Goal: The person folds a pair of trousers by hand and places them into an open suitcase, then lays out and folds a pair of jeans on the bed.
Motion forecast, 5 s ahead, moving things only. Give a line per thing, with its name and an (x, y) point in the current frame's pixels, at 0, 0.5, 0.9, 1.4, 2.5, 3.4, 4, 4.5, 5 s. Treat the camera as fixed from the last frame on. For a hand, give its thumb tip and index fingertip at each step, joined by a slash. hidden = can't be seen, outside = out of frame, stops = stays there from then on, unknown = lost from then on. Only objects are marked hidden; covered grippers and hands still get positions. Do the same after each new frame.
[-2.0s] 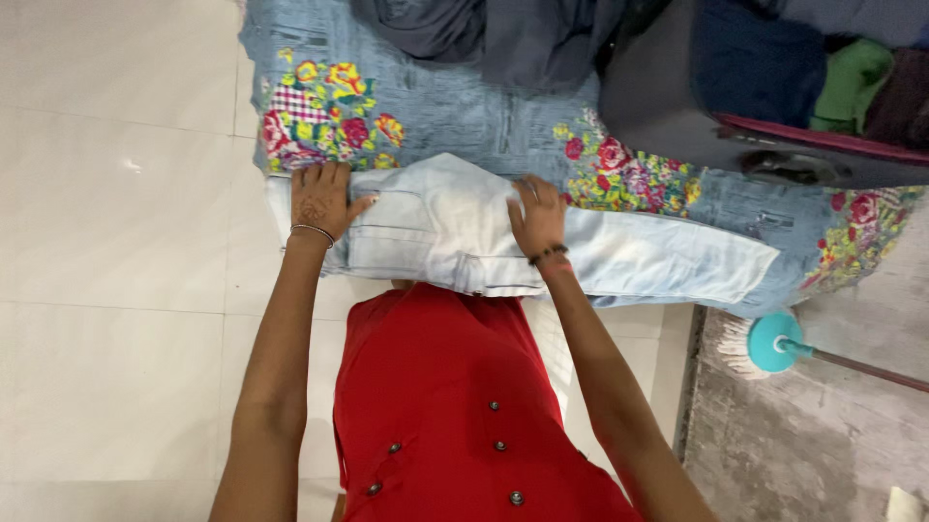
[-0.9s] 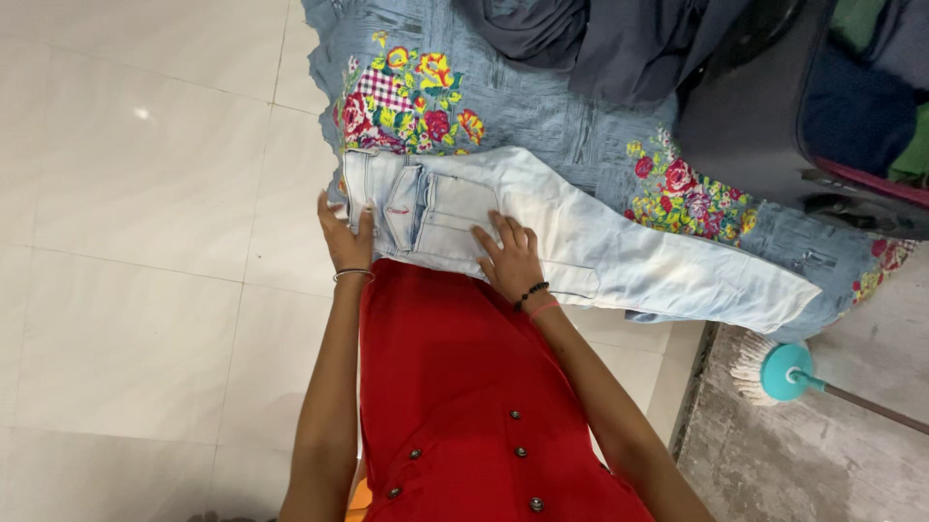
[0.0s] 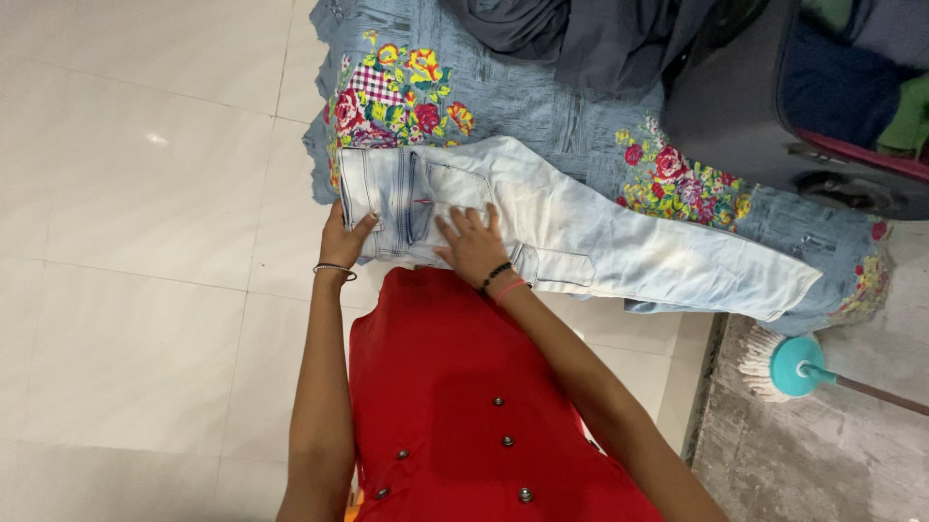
light blue jeans: (540, 225) (550, 224) (566, 227) (602, 239) (661, 263) (695, 263) (691, 264) (718, 264) (714, 194)
left hand: (374, 214)/(361, 198) (384, 213)/(365, 188) (426, 221)/(399, 179) (480, 166)/(483, 147) (601, 175)/(573, 170) (620, 244)/(606, 214) (616, 244)/(592, 212) (645, 236)/(632, 226) (594, 167)/(596, 144)
right hand: (433, 253)/(429, 218) (421, 242)/(423, 204) (430, 217)/(437, 188) (510, 227)/(504, 216) (726, 284)/(723, 271) (788, 281)/(788, 277) (793, 281)/(788, 284) (834, 275)/(821, 276) (830, 251)/(835, 236)

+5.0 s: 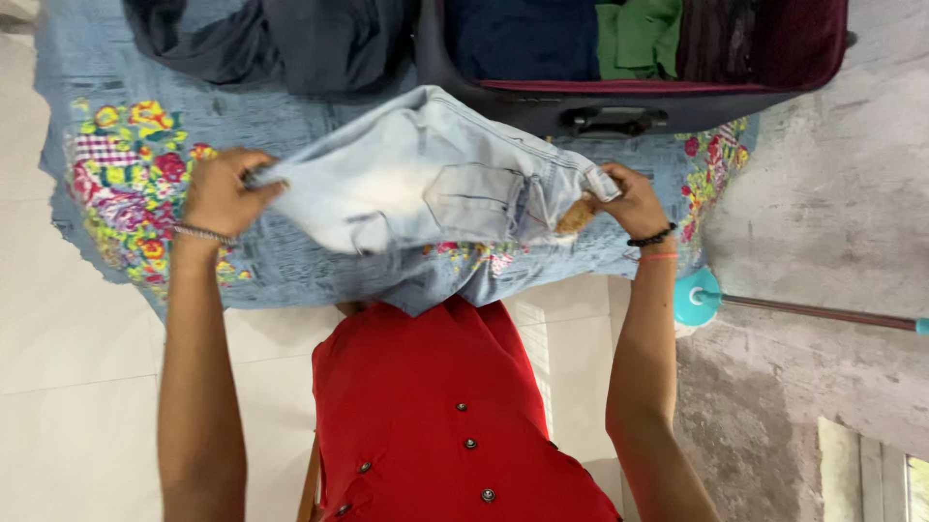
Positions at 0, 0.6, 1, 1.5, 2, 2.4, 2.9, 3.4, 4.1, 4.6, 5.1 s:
light blue jeans: (433, 177) (216, 124) (257, 212) (248, 220) (257, 221) (280, 221) (287, 223) (285, 220) (289, 221) (266, 224) (268, 222)
left hand: (281, 188)/(274, 165) (19, 184)/(29, 163) (94, 261)/(88, 238) (139, 175)/(144, 143) (155, 195)/(161, 178) (176, 170)/(167, 159) (176, 176)/(162, 158) (212, 265)/(226, 228) (155, 265)/(172, 228) (210, 249)/(180, 205) (239, 229)/(227, 187)
right hand: (584, 197)/(588, 180) (430, 180)/(411, 162) (413, 241)/(398, 229) (295, 199)/(280, 177) (279, 189)/(278, 161) (360, 176)/(388, 162) (402, 174)/(427, 164) (429, 218)/(435, 216) (434, 235)/(447, 229) (326, 245)/(335, 205) (281, 235)/(282, 197)

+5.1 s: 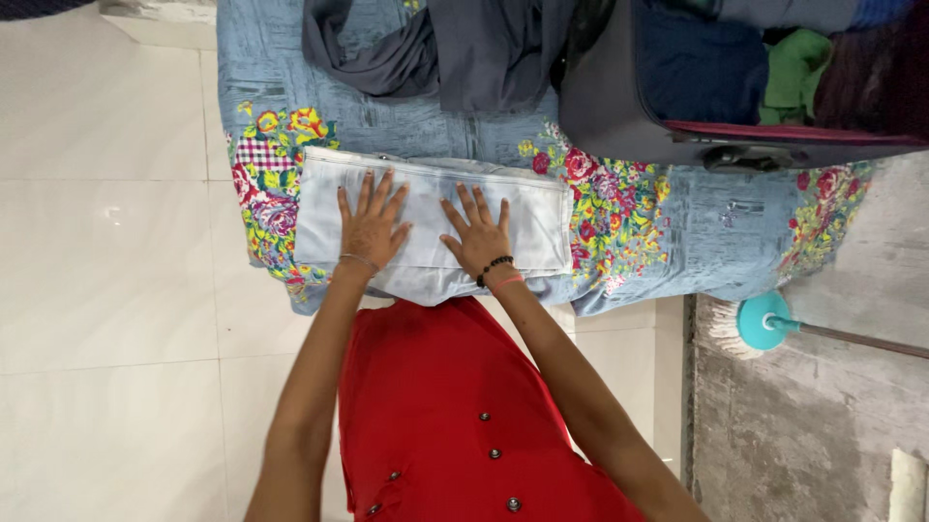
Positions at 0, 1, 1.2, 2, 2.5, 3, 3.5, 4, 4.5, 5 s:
light blue jeans: (433, 222) (431, 220) (434, 218) (471, 223) (498, 225) (508, 231) (515, 233) (522, 238) stops
left hand: (407, 227)/(402, 186) (312, 209)/(279, 178) (323, 222)/(299, 162) (414, 238)/(411, 173) (486, 236)/(489, 171) (506, 238)/(516, 214) (489, 265)/(493, 235) (493, 267)/(498, 238) (485, 259)/(488, 231) (482, 250)/(480, 228)
right hand: (444, 235)/(448, 198) (429, 237)/(422, 200) (430, 237)/(422, 199) (424, 237)/(422, 179) (499, 205)/(499, 179) (521, 227)/(525, 206) (565, 223)/(567, 206) (578, 230)/(591, 222) (575, 225)/(581, 227) (582, 216)/(576, 212)

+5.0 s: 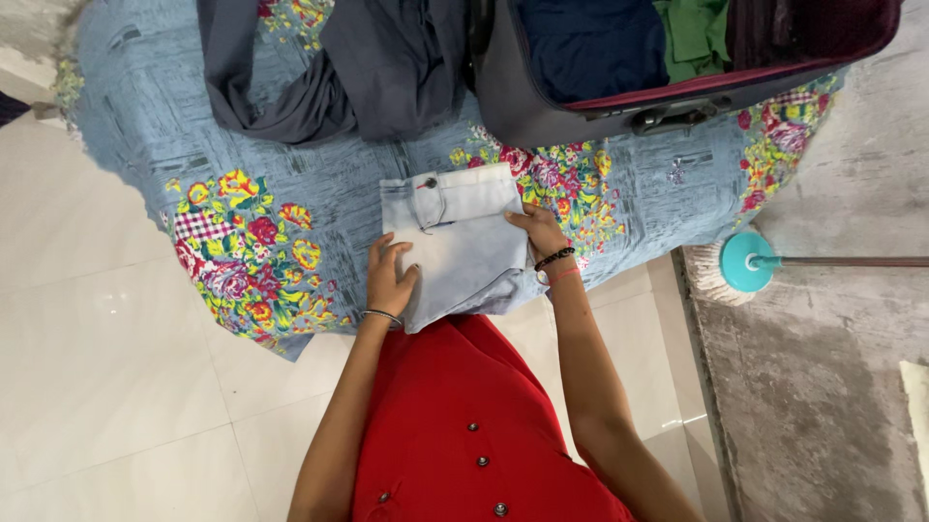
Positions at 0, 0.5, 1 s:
light blue jeans: (456, 244) (415, 137) (420, 215)
left hand: (415, 269)/(408, 247) (374, 243)/(383, 225) (366, 265)/(364, 262)
right hand: (508, 214)/(504, 211) (449, 191)/(431, 150) (429, 293)/(428, 265)

